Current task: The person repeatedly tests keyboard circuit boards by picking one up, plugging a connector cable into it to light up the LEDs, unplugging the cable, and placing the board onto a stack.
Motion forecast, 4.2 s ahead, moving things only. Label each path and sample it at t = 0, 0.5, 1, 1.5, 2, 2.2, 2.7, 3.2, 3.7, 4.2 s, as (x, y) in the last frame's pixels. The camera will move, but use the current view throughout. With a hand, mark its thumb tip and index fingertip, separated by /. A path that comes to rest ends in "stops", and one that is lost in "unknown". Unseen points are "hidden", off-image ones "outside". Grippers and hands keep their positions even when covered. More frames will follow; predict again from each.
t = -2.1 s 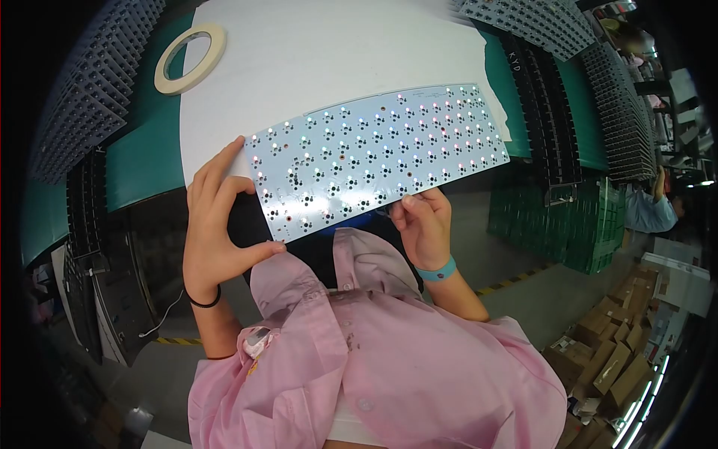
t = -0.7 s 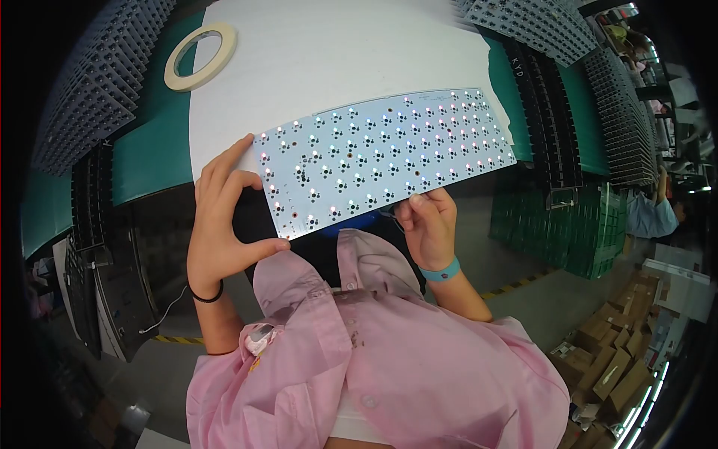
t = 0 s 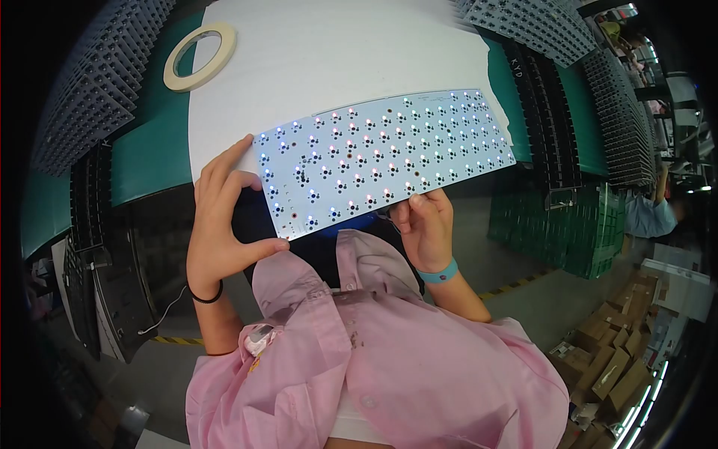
pale blue keyboard circuit board: (388, 161) (388, 160) (387, 160) (389, 158) (391, 158) (390, 156) (390, 154) (387, 120) outside (628, 14)
flat cable with white connector: (384, 218) (384, 218) (383, 225) (384, 228) (383, 226) (385, 228) (393, 218) (431, 151) (483, 150) (564, 128)
left hand: (294, 250)/(256, 198) (292, 249)/(258, 198) (296, 251)/(258, 198) (296, 247)/(253, 199) (294, 237)/(243, 204) (297, 235)/(241, 205) (293, 234)/(237, 203) (253, 203)/(251, 167) (212, 186)/(244, 151) (223, 203)/(243, 173)
right hand: (413, 199)/(408, 190) (413, 200)/(409, 189) (412, 201)/(410, 189) (409, 202)/(411, 194) (411, 199)/(414, 192) (413, 199)/(415, 195) (412, 206)/(423, 193) (428, 143)/(423, 120) (556, 74)/(556, 55) (621, 44)/(619, 31)

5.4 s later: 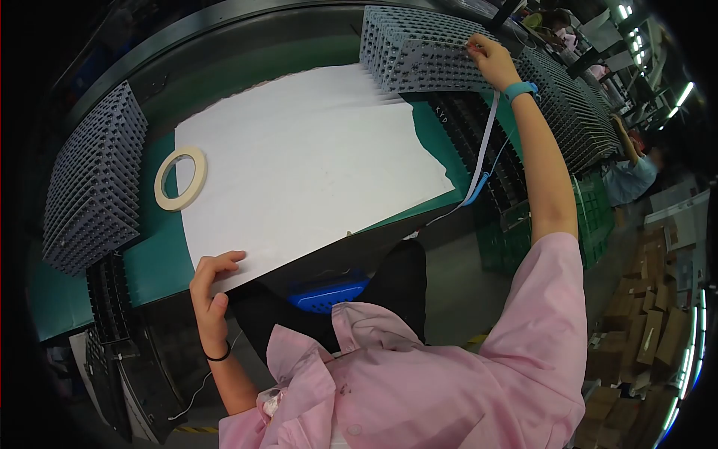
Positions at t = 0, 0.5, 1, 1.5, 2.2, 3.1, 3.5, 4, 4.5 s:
pale blue keyboard circuit board: (90, 236) (90, 236) (90, 236) (96, 231) (94, 237) (347, 196) (343, 205) (346, 201) (341, 197)
flat cable with white connector: (486, 144) (478, 144) (471, 165) (391, 233) (362, 273) (358, 243) (339, 255) (336, 257) (332, 247)
right hand: (471, 51)/(467, 47) (463, 50)/(459, 43) (455, 65)/(455, 56) (410, 155)/(396, 158) (400, 227)/(391, 235) (363, 207)/(355, 216) (359, 207)/(351, 218) (358, 196)/(354, 212) (349, 190)/(354, 203)

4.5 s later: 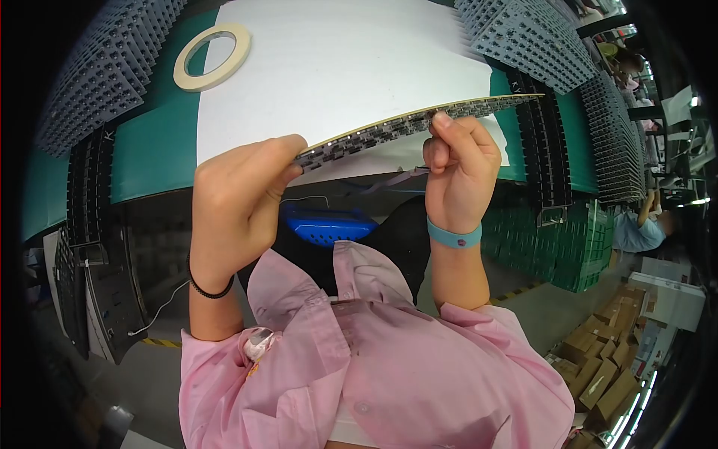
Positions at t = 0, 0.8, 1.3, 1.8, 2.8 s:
pale blue keyboard circuit board: (402, 127) (407, 183) (392, 182) (391, 178) (390, 175)
flat cable with white connector: (398, 178) hidden hidden hidden (387, 232)
left hand: (287, 175)/(301, 155) (310, 247)/(313, 211) (294, 271)/(271, 198) (296, 264)/(266, 205) (298, 260)/(266, 202)
right hand: (443, 122)/(445, 139) (451, 204)/(445, 195) (422, 228)/(417, 213) (418, 226)/(412, 212) (418, 223)/(411, 210)

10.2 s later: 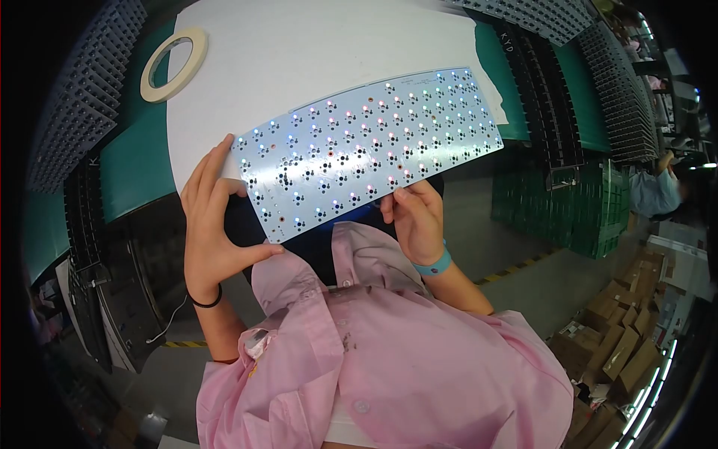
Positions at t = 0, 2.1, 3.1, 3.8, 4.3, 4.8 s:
flat cable with white connector: (375, 207) (373, 220) stops
right hand: (400, 193)/(394, 195) (399, 196)/(408, 205) (397, 194)/(409, 207) (396, 194)/(403, 205) (397, 195)/(403, 205) unknown

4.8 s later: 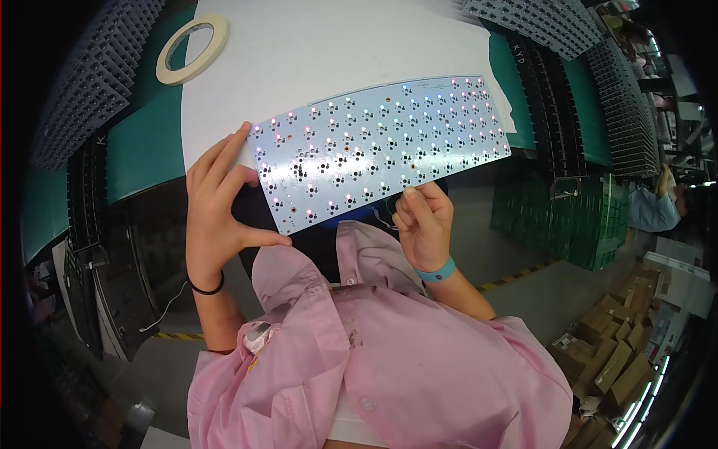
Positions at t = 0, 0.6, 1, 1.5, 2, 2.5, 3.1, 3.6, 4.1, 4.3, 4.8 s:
pale blue keyboard circuit board: (383, 147) (383, 147) (384, 145) (385, 143) (388, 110) (419, 50) (546, 9) (538, 14) stops
flat cable with white connector: (383, 221) (383, 222) (383, 222) (404, 205) (438, 124) (458, 146) (559, 107) (558, 106) stops

